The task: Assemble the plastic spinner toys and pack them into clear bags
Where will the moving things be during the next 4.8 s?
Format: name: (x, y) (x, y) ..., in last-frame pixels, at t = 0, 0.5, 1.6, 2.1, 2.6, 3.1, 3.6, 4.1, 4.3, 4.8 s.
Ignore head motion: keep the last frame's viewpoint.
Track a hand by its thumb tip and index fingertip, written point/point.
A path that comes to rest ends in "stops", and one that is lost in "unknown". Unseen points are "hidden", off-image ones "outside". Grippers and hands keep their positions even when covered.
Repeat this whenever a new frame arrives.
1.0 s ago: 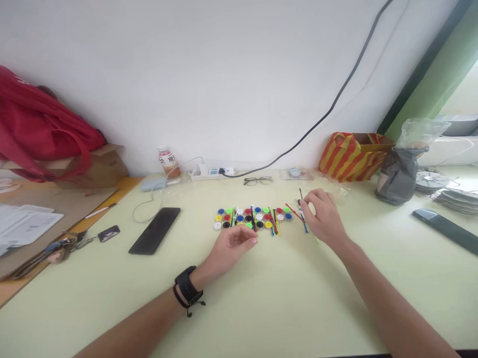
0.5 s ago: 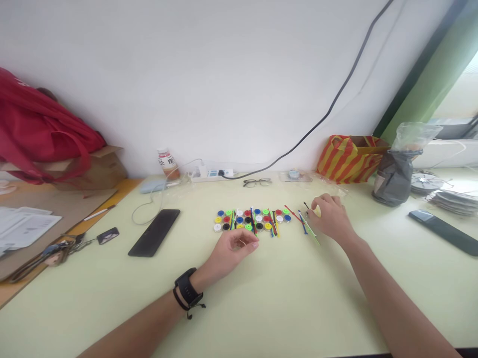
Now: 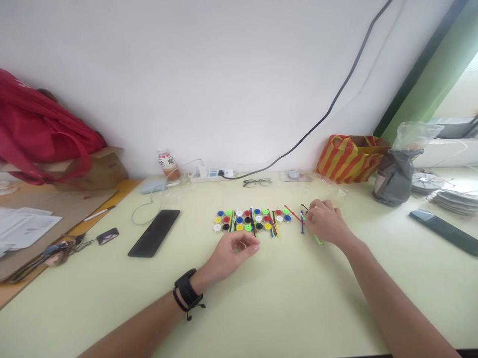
blue spinner stick: (302, 223) (302, 223) (302, 223) (302, 223) (302, 223) (302, 223) (302, 220) (294, 212) stops
green spinner stick: (314, 232) (312, 227) (308, 224) hidden hidden hidden (304, 222) (302, 218) (302, 218) hidden
right hand: (309, 220)/(310, 226) (311, 221)/(312, 226) (310, 225)/(311, 222) (313, 227)/(313, 229) (309, 224)/(305, 225) (307, 220)/(304, 222) (307, 220)/(305, 224) (311, 218)/(308, 222) (310, 220)/(308, 224) (293, 212)/(295, 220)

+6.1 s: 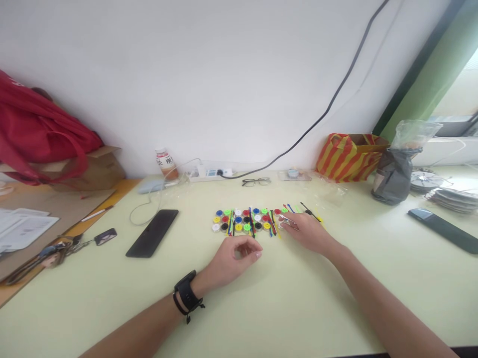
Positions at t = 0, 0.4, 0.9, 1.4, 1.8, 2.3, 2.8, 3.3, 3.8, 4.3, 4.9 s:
white spinner stick: (288, 222) (289, 219) (283, 223) (268, 230) (272, 251) (249, 244) (251, 243) (254, 243) (253, 242) (257, 245) (262, 244)
white round spinner cap: (282, 225) (282, 228) (275, 228) (255, 242) (254, 238) (255, 239) (254, 240) (254, 241) (253, 241) (255, 245) (259, 241)
left hand: (262, 253)/(261, 256) (262, 252)/(261, 254) (263, 251)/(263, 241) (262, 249)/(262, 240) (259, 248)/(262, 234) (260, 246)/(263, 235) (260, 246)/(262, 237) (259, 249)/(261, 240) (257, 246)/(252, 241) (259, 250)/(254, 248) (259, 246)/(258, 238)
right hand: (285, 224)/(287, 229) (288, 224)/(288, 228) (276, 228)/(278, 231) (272, 231)/(266, 239) (265, 234)/(266, 244) (261, 243)/(265, 243) (264, 245)/(267, 244) (264, 243)/(266, 242) (260, 239)/(256, 235) (264, 235)/(262, 230) (271, 228)/(266, 221)

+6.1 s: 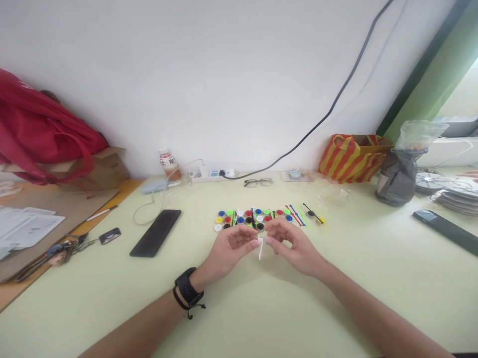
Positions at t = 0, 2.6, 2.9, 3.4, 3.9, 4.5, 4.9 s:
white spinner stick: (261, 246) hidden hidden hidden (334, 221) stops
white round spinner cap: (260, 241) hidden hidden hidden (332, 223) stops
blue spinner stick: (297, 215) (297, 215) (295, 211) (298, 205) (294, 212) (276, 222) (260, 239)
blue round spinner cap: (289, 218) (289, 218) (289, 218) (289, 218) (288, 218) (273, 225) (256, 243)
right hand: (267, 239)/(265, 230) (303, 216)/(296, 216) (301, 215)/(297, 218) (305, 211)/(302, 215) (294, 218)/(289, 220) (280, 229)/(278, 230) (263, 250)/(258, 249)

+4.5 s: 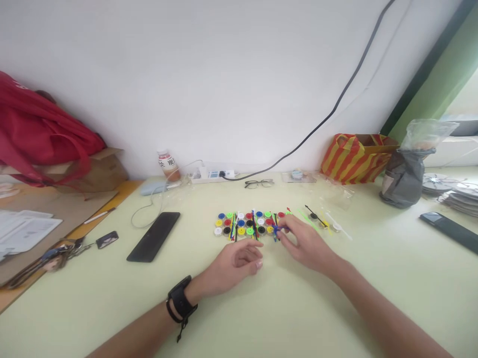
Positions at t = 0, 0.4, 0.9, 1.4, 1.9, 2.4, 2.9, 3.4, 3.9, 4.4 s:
blue spinner stick: (279, 230) (264, 250) (263, 231) (253, 246) (249, 252) (250, 258) (250, 257) (256, 255) (257, 250) (257, 257)
blue round spinner cap: (276, 231) (258, 250) (252, 239) (253, 239) (254, 248) (256, 255) (254, 254) (254, 249) (254, 246) (256, 251)
left hand: (265, 265)/(264, 249) (260, 256)/(260, 247) (253, 244)/(248, 244) (254, 245)/(254, 235) (258, 256)/(258, 247) (255, 260)/(258, 256) (256, 258)/(256, 255) (255, 254)/(254, 245) (253, 254)/(250, 245) (255, 257)/(253, 246)
right hand: (282, 234)/(280, 234) (265, 256)/(259, 255) (278, 239)/(259, 228) (267, 246)/(256, 236) (265, 253)/(260, 255) (264, 252)/(263, 251) (264, 251)/(261, 248) (269, 240)/(264, 233) (268, 255)/(262, 224) (261, 256)/(264, 255)

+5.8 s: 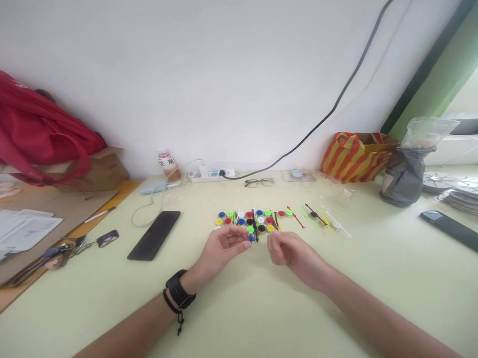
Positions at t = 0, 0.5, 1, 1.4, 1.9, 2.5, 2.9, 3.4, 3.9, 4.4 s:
blue spinner stick: (255, 240) (255, 241) (255, 240) (256, 252) (255, 254) (257, 246) stops
blue round spinner cap: (252, 238) (252, 238) (252, 240) (254, 246) (256, 249) (254, 244) (256, 247) (254, 242) stops
left hand: (252, 244)/(248, 235) (252, 244)/(250, 234) (252, 242)/(251, 234) (254, 246)/(254, 241) (256, 250)/(256, 242) (253, 245)/(253, 241) stops
right hand: (273, 232)/(284, 259) (265, 252)/(260, 218) (266, 255)/(259, 221) (271, 256)/(261, 231) (263, 258)/(258, 251) (265, 255)/(283, 273) (264, 258)/(258, 245) (262, 264)/(288, 273) (262, 261)/(254, 240) (263, 253)/(280, 268)

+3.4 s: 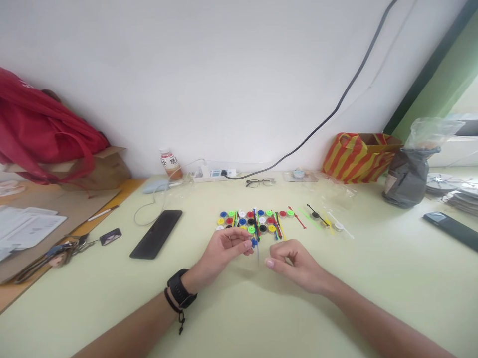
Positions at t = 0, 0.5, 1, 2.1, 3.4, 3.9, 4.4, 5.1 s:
black assembled spinner: (315, 215) (315, 215) (315, 215) (315, 215) (309, 208) (304, 204) stops
blue spinner stick: (258, 245) (256, 248) (258, 246) (288, 228) (316, 214) hidden hidden hidden
blue round spinner cap: (255, 242) (256, 244) (255, 243) (288, 233) (318, 217) hidden hidden hidden
left hand: (254, 244)/(253, 239) (254, 246)/(255, 241) (254, 245)/(253, 240) (262, 258)/(262, 258) (265, 264)/(263, 265) stops
right hand: (263, 264)/(289, 274) (263, 261)/(255, 240) (264, 253)/(282, 268) (289, 237)/(299, 244) (322, 222)/(324, 226) (307, 217)/(306, 217) (304, 218)/(300, 221) (296, 205)/(302, 208)

